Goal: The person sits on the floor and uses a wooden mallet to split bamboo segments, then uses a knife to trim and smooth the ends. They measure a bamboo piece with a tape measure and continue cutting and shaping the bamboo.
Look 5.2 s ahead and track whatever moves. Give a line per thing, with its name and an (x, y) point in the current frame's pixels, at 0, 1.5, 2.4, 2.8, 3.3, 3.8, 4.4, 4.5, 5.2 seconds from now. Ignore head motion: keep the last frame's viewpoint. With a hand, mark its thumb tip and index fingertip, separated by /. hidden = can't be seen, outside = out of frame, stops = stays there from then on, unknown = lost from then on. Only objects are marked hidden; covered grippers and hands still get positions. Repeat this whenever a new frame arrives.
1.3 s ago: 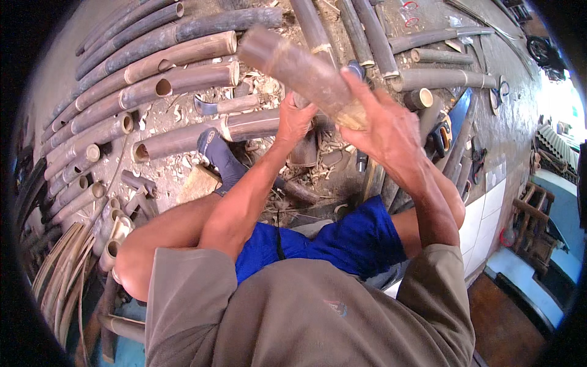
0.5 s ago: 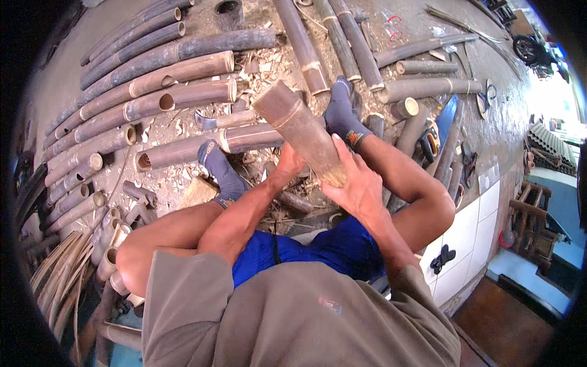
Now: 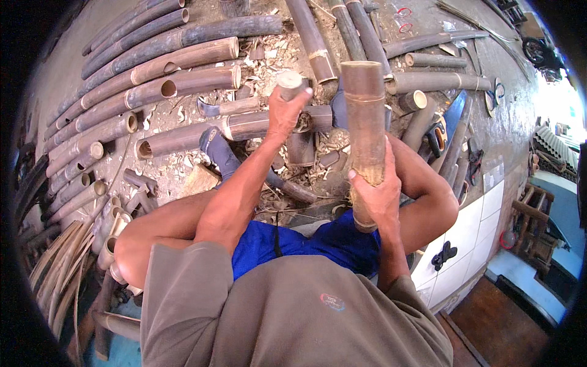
thick bamboo mallet: (366, 145) (334, 145) (361, 148) (373, 147) (372, 153) (381, 161) (399, 126) (345, 128) (363, 120)
wooden-handled chisel: (290, 87) hidden (271, 113) (342, 106) (336, 141) (335, 144) (331, 123) (323, 121) (324, 96)
left hand: (310, 90)/(304, 90) (335, 135)/(334, 117) (271, 131)/(264, 113) (338, 118)/(333, 94) (342, 148)/(341, 133) (339, 147)/(339, 130) (340, 129)/(333, 115) (341, 128)/(337, 112) (336, 116)/(335, 101)
right hand: (352, 173)/(384, 138) (329, 180)/(359, 142) (346, 174)/(378, 140) (355, 177)/(391, 145) (352, 195)/(388, 157) (343, 195)/(389, 163) (360, 165)/(410, 140) (346, 170)/(373, 128) (351, 144)/(386, 102)

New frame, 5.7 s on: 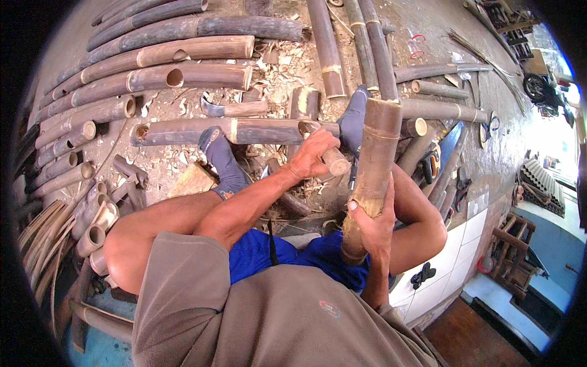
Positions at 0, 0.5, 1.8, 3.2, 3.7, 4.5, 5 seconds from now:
thick bamboo mallet: (372, 174) (368, 174) (352, 139) (400, 148) (378, 136) (406, 122) (436, 159)
wooden-handled chisel: (332, 158) (331, 158) (323, 125) (342, 138) (296, 91) (282, 75) (282, 75)
left hand: (334, 165)/(337, 147) (338, 161)/(336, 143) (337, 129)/(335, 119) (347, 150)/(341, 136) (321, 108)/(317, 102) (293, 142)/(288, 110) (324, 104)/(307, 83)
right hand: (353, 204)/(389, 173) (346, 208)/(386, 175) (343, 169)/(375, 126) (360, 179)/(398, 149) (359, 159)/(399, 126) (396, 141)/(428, 113) (420, 185)/(446, 164)

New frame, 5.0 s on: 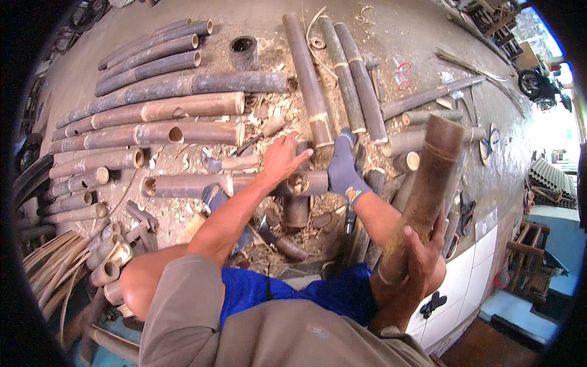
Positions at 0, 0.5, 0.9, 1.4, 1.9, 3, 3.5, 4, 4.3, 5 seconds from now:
thick bamboo mallet: (422, 197) (413, 203) (399, 198) (387, 205) (387, 202) hidden hidden hidden hidden hidden
plain brown bamboo pole: (306, 78) (300, 59) (290, 36) (245, 92) (304, 102) (334, 118) (330, 119) (329, 121) (334, 125) (320, 108)
left hand: (313, 154)/(296, 134) (319, 113)/(295, 108) (313, 112)/(288, 90) (297, 136)/(264, 97) (327, 151)/(294, 108) (347, 155)/(319, 109) (342, 157)/(313, 109) (339, 158)/(313, 112) (342, 161)/(316, 119) (332, 157)/(305, 117)
right hand: (405, 227)/(434, 200) (399, 224)/(419, 203) (390, 218)/(416, 191) (376, 217)/(404, 186) (374, 216)/(406, 186) unknown

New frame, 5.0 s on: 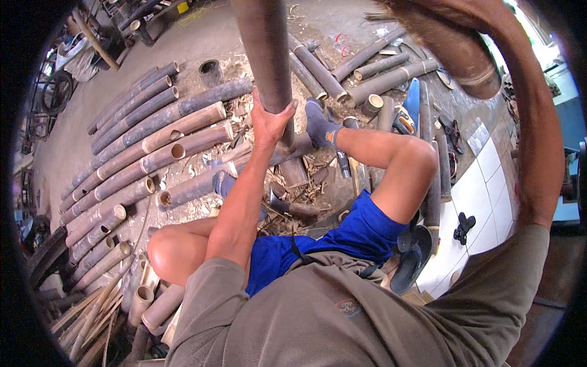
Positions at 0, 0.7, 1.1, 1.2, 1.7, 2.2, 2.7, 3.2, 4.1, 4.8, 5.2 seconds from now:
thick bamboo mallet: (442, 39) (475, 51) (396, 23) (396, 76) hidden hidden hidden hidden hidden hidden hidden
plain brown bamboo pole: (270, 64) (274, 60) (247, 64) (245, 67) (265, 63) (310, 88) (340, 57) (297, 37) (233, 76) (240, 91) (263, 126)
left hand: (296, 102)/(268, 85) (297, 115)/(276, 102) (293, 153)/(282, 146) (285, 151)/(275, 144) (282, 104)/(262, 96) (291, 133)/(265, 114) (297, 130)/(271, 98) (335, 129)/(307, 86) (334, 122)/(299, 71) (347, 117)/(306, 77) (366, 126)/(318, 81)
right hand: outside outside (402, 72)/(425, 29) (390, 105)/(411, 74) (379, 169)/(387, 154) (293, 153)/(320, 27) (271, 126)/(283, 35) (304, 133)/(306, 46) (320, 103)/(321, 31) (357, 85)/(333, 6) (393, 99)/outside

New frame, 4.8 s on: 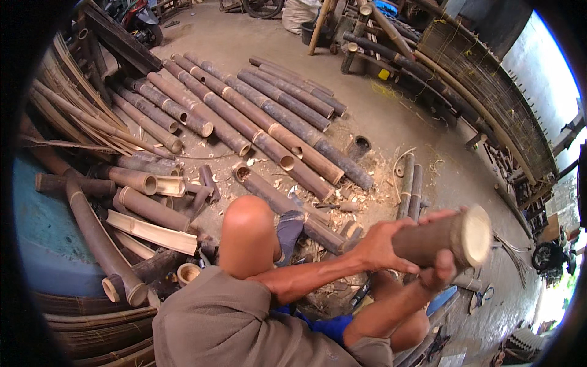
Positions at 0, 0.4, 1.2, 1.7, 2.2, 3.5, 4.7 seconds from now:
plain brown bamboo pole: (422, 242) (419, 263) (343, 197) (375, 188) (387, 191) stops
curved knife with dark handle: (295, 277) (295, 277) (295, 277) (295, 277) (298, 280) (391, 291) (338, 278)
left hand: (413, 279)/(416, 236) (416, 292)/(419, 245) (356, 175)/(342, 159) (280, 185)/(289, 179) (271, 190)/(278, 188) (217, 193)/(258, 196) (325, 235)/(341, 216)
right hand: (441, 275)/(469, 220) (451, 295)/(483, 231) (309, 286)/(323, 276) (367, 230)/(376, 235) (320, 263)/(315, 268) (378, 312)/(394, 301) (330, 283)/(339, 287)

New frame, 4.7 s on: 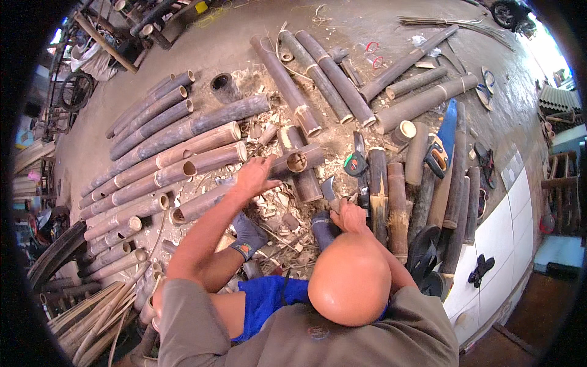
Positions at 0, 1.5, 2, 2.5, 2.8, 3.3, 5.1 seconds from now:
bamboo pole with two cut holes: (243, 183) (248, 187) (249, 192) stops
plain brown bamboo pole: (286, 85) (286, 85) (286, 85) (290, 77) (291, 77) (358, 66) (366, 83)
blue hand saw: (443, 139) (443, 139) (443, 139) (443, 139) (443, 139) (443, 139) (344, 189)
left hand: (280, 186)/(274, 156) (277, 190)/(271, 160) (284, 192)/(273, 163) (286, 192)/(273, 165) (287, 191)/(274, 165) (289, 188)/(273, 159) (319, 154)/(306, 152)
right hand: (333, 213)/(346, 206) (297, 207)/(312, 185) (331, 135)/(340, 133) (319, 125)/(334, 109) (314, 127)/(327, 116) (363, 114)/(376, 116) (365, 240)/(371, 213)

